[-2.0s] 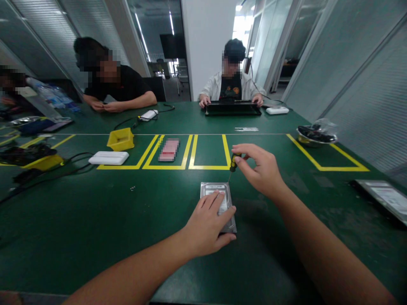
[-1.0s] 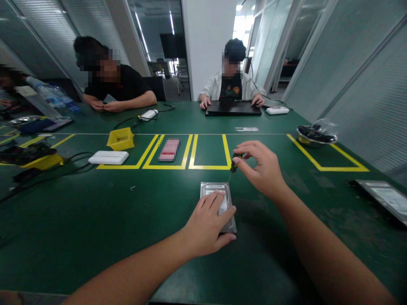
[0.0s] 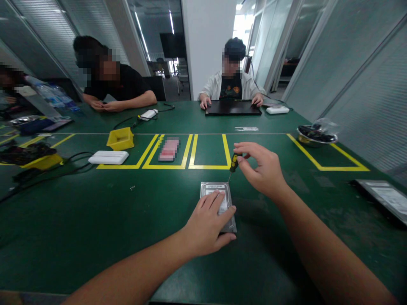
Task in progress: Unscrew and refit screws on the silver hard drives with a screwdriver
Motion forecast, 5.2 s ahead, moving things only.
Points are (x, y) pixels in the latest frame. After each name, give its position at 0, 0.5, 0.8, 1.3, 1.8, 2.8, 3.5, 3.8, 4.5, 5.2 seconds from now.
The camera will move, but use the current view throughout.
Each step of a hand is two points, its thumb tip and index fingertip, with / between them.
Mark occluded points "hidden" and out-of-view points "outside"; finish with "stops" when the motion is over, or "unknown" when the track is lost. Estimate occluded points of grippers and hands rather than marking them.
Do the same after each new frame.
black and yellow screwdriver: (234, 163) (235, 163) (235, 163) (234, 163) (235, 163) (234, 163) (235, 163) (235, 163) (243, 159) (254, 157)
right hand: (241, 158)/(233, 154) (241, 157)/(234, 154) (237, 157)/(235, 154) (237, 157)/(236, 153) (240, 157)/(236, 153) (241, 157)/(232, 153) (239, 157)/(234, 153) (238, 159)/(234, 154) (244, 156)/(239, 149) (251, 157)/(253, 155)

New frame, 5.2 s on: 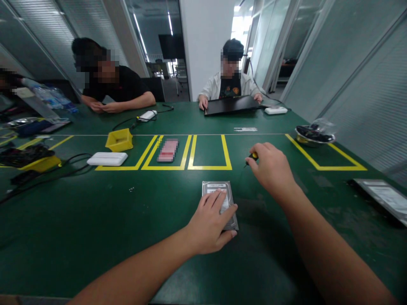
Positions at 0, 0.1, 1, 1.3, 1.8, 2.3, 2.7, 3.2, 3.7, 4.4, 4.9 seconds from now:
black and yellow screwdriver: (252, 158) (252, 158) (245, 173) (247, 176) (251, 175) (252, 175) (254, 175) (254, 174) (253, 174) (259, 184) (259, 184)
left hand: (234, 235)/(237, 206) (236, 234)/(238, 205) (235, 237)/(233, 204) (230, 237)/(233, 203) (230, 236)/(232, 202) (231, 235)/(234, 202) (232, 234)/(234, 201) (233, 232)/(235, 200) (237, 239)/(235, 201) (175, 170)/(172, 173) (140, 184)/(137, 180)
right hand: (249, 157)/(251, 155) (250, 158)/(252, 155) (252, 185)/(248, 178) (249, 190)/(247, 186) (253, 188)/(253, 183) (255, 188)/(254, 182) (255, 190)/(253, 184) (255, 191)/(253, 184) (254, 189)/(252, 183) (221, 220)/(214, 207) (223, 220)/(217, 207)

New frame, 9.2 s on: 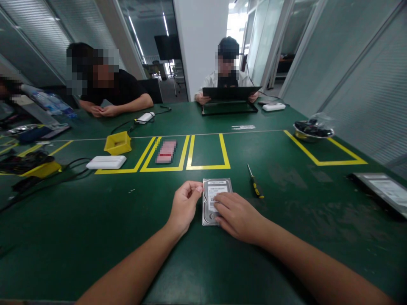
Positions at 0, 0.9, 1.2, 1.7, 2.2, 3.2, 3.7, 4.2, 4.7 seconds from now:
small silver screw: (202, 188) (205, 196) (205, 196) (205, 196) (205, 194) (205, 201) stops
left hand: (203, 188)/(203, 187) (204, 192)/(204, 192) (203, 193)/(204, 193) (204, 194)/(204, 193) (205, 194)/(205, 195) (205, 200)/(205, 200) (205, 201)/(207, 199) (206, 200)/(205, 199) (205, 201)/(204, 200)

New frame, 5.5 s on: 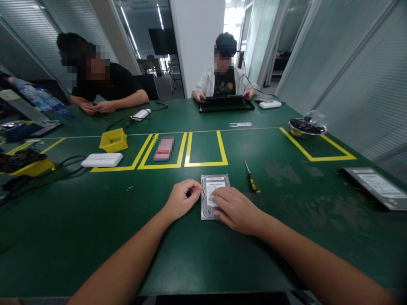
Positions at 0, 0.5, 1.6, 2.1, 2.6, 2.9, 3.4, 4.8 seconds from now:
black and yellow screwdriver: (251, 178) (251, 178) (251, 178) (251, 178) (251, 178) (251, 178) (251, 170) (257, 168)
right hand: (216, 213)/(212, 203) (216, 213)/(212, 203) (216, 213)/(212, 203) (216, 213)/(212, 203) (217, 213)/(213, 203) (218, 213)/(213, 204) (246, 180)/(247, 177) (264, 157)/(263, 161)

